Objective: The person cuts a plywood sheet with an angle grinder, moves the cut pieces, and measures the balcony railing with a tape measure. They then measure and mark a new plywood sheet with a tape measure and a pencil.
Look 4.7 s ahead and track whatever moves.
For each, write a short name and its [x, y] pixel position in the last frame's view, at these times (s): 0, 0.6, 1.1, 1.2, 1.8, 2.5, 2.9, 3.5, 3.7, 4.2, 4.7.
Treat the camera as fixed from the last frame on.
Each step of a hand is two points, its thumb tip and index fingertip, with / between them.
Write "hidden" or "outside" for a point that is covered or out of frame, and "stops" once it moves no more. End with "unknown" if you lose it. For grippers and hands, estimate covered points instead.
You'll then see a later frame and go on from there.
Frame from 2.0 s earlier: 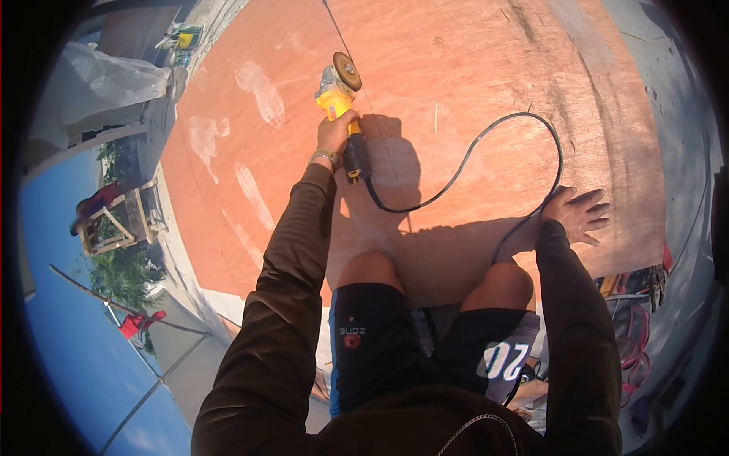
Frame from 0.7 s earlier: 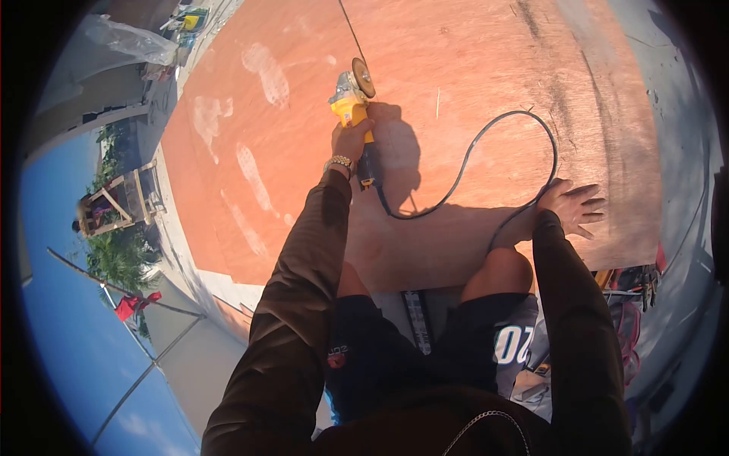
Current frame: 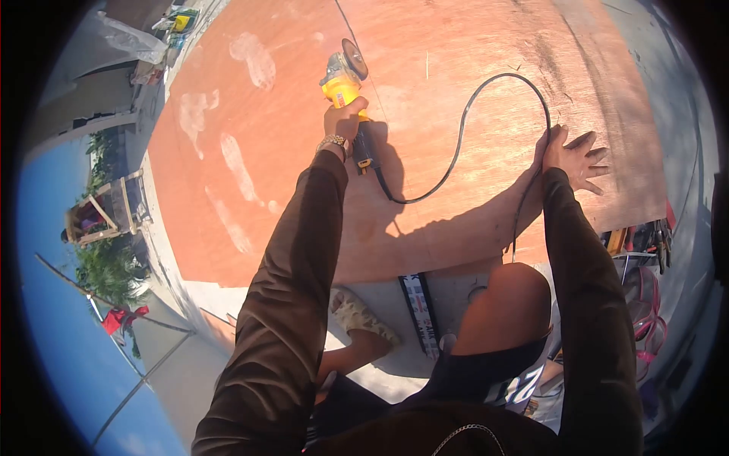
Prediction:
yellow angle grinder: [344, 93] [346, 92] [349, 104] [348, 105] [352, 117] [360, 141] [361, 151] [367, 166] [369, 170] [378, 200] [378, 195]
left hand: [366, 104]/[360, 107] [366, 105]/[358, 106] [369, 117]/[362, 118] [369, 118]/[362, 120] [374, 132]/[366, 131] [383, 155]/[376, 155] [386, 166]/[379, 167] [391, 179]/[387, 181] [392, 184]/[389, 186] [401, 211]/[393, 203] [402, 208]/[393, 201]
right hand: [564, 129]/[598, 135] [561, 202]/[565, 196] [577, 182]/[610, 172] stops

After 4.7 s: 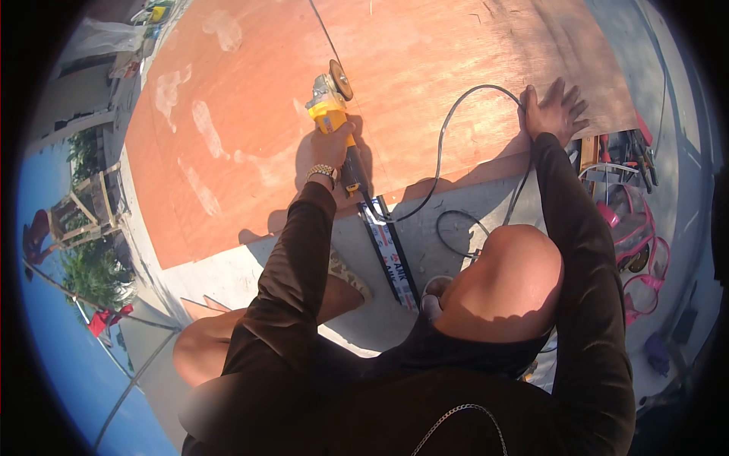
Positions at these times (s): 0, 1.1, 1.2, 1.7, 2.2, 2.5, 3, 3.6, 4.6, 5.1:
yellow angle grinder: [330, 116] [340, 144] [341, 148] [343, 156] [348, 163] [347, 161] [352, 172] [355, 183] [362, 199] [365, 209]
left hand: [354, 124]/[347, 124] [362, 152]/[355, 150] [362, 156]/[355, 154] [367, 165]/[360, 163] [370, 176]/[363, 173] [371, 173]/[362, 169] [375, 182]/[364, 177] [378, 195]/[369, 189] [385, 212]/[374, 207] [388, 219]/[376, 212]

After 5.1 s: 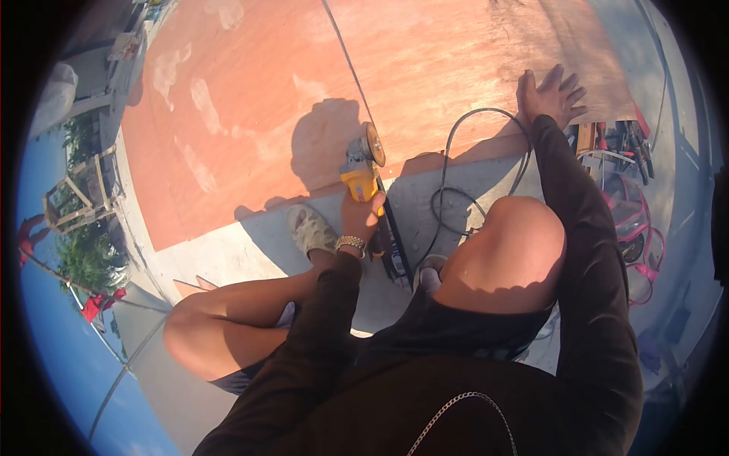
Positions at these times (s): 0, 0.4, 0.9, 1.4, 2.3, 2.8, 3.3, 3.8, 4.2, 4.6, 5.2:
yellow angle grinder: [361, 182] [365, 189] [322, 169] [200, 153] outside [558, 304] [476, 333] [455, 320] [474, 323] hidden hidden
plywood piece with dusty footprints: [230, 66] [230, 66] [230, 66] [230, 66] [230, 66] [230, 66] [230, 66] [230, 66] [230, 66] [200, 106] [178, 131]
left hand: [383, 193]/[372, 187] [385, 199]/[374, 193] [344, 180]/[349, 179] [212, 153]/[240, 150] outside [370, 174]/[361, 143] [350, 160]/[344, 142] [342, 158]/[335, 130] [348, 165]/[331, 142] [302, 178]/[314, 176] [261, 222]/[270, 209]
right hand: [532, 74]/[566, 67] [533, 75]/[566, 67] [535, 78]/[557, 73] [315, 225]/[305, 207] [486, 32]/[510, 2] [534, 331]/[557, 321] [454, 337]/[470, 339] [434, 324]/[452, 328] [441, 335]/[450, 335] [444, 115]/[450, 98] [292, 131]/[303, 143]

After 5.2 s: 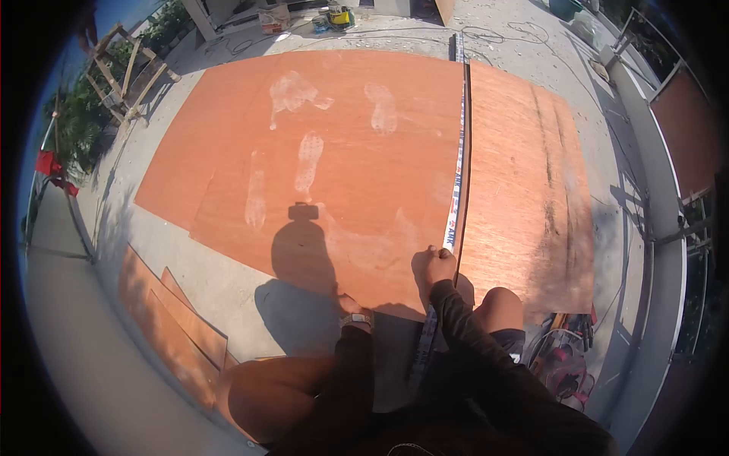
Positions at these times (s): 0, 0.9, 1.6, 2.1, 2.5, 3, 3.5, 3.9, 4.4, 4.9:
plywood piece with dark streaks: [530, 182] [515, 211] [561, 197] [598, 207] [591, 208] [593, 212] [579, 168] [421, 159] [333, 202] [375, 190]
plywood piece with dusty footprints: [336, 160] [288, 149] stops
left hand: [330, 285]/[337, 278] [454, 302]/[451, 295] [502, 270]/[486, 271] [636, 205]/[613, 164] [612, 249]/[597, 220] [514, 262]/[511, 267] [511, 238]/[513, 242] [395, 275]/[402, 271] [376, 282]/[379, 277] [413, 294]/[420, 294]
right hand: [432, 246]/[431, 257] [547, 279]/[546, 283] [620, 290]/[610, 283] [641, 322]/[633, 306] [629, 323]/[618, 311] [630, 353]/[634, 342] [663, 318]/[672, 316] [580, 175]/[568, 175] [466, 244]/[458, 251] [497, 271]/[493, 280]

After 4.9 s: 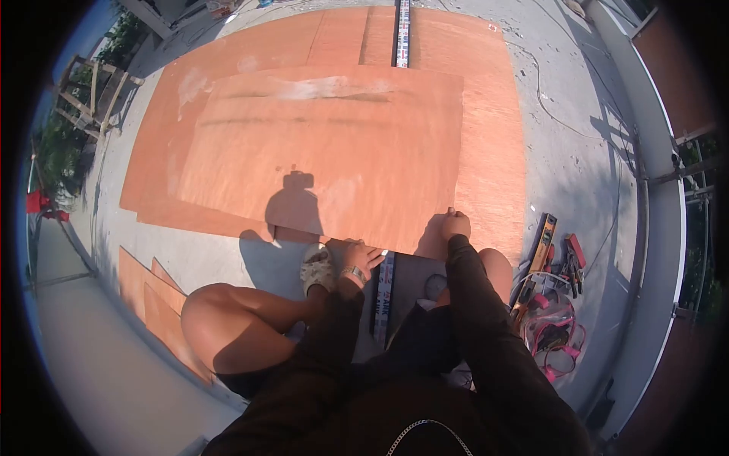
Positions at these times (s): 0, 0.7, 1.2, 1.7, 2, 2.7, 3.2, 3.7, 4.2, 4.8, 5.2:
tape measure: hidden hidden [515, 360] [473, 345] [491, 360] hidden hidden hidden hidden hidden hidden
left hand: [362, 240]/[371, 240] [354, 234]/[360, 235] [363, 237]/[360, 238] [418, 198]/[418, 197] [393, 164]/[395, 162] [157, 206]/[159, 202] unknown
right hand: [452, 208]/[451, 218] [444, 195]/[440, 202] [538, 313]/[532, 310] [464, 348]/[482, 350] [501, 357]/[504, 355] unknown

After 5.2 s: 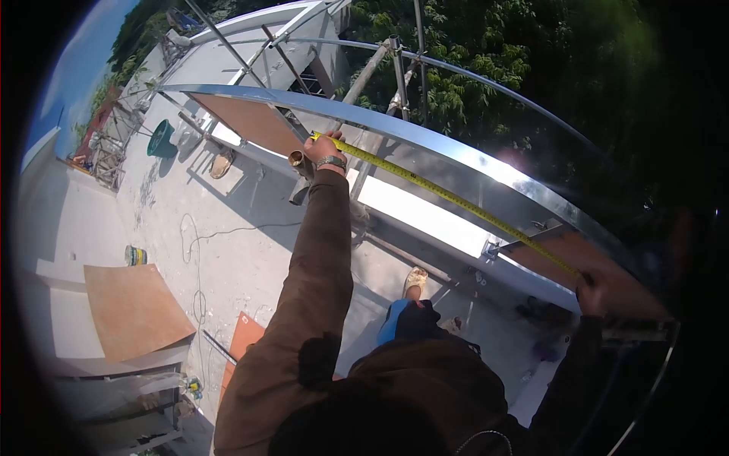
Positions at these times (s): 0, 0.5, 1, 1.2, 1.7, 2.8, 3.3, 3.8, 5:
tape measure: [585, 280] [581, 238] [590, 251] [580, 258] [582, 258] [575, 257] [574, 258] [579, 260] [538, 299]
left hand: [325, 136]/[322, 132] [296, 132]/[289, 123] [281, 118]/[273, 116] [281, 115]/[271, 117] [272, 111]/[264, 114] [272, 108]/[266, 111] [272, 109]/[265, 112] [273, 111]/[266, 114] [402, 218]/[406, 218]
right hand: [583, 279]/[585, 273] [589, 262]/[592, 257] [585, 252]/[590, 251] [577, 258]/[581, 255] [580, 257]/[582, 256] [577, 254]/[580, 257] [576, 257]/[578, 259] [579, 259]/[581, 260] [536, 306]/[539, 306]

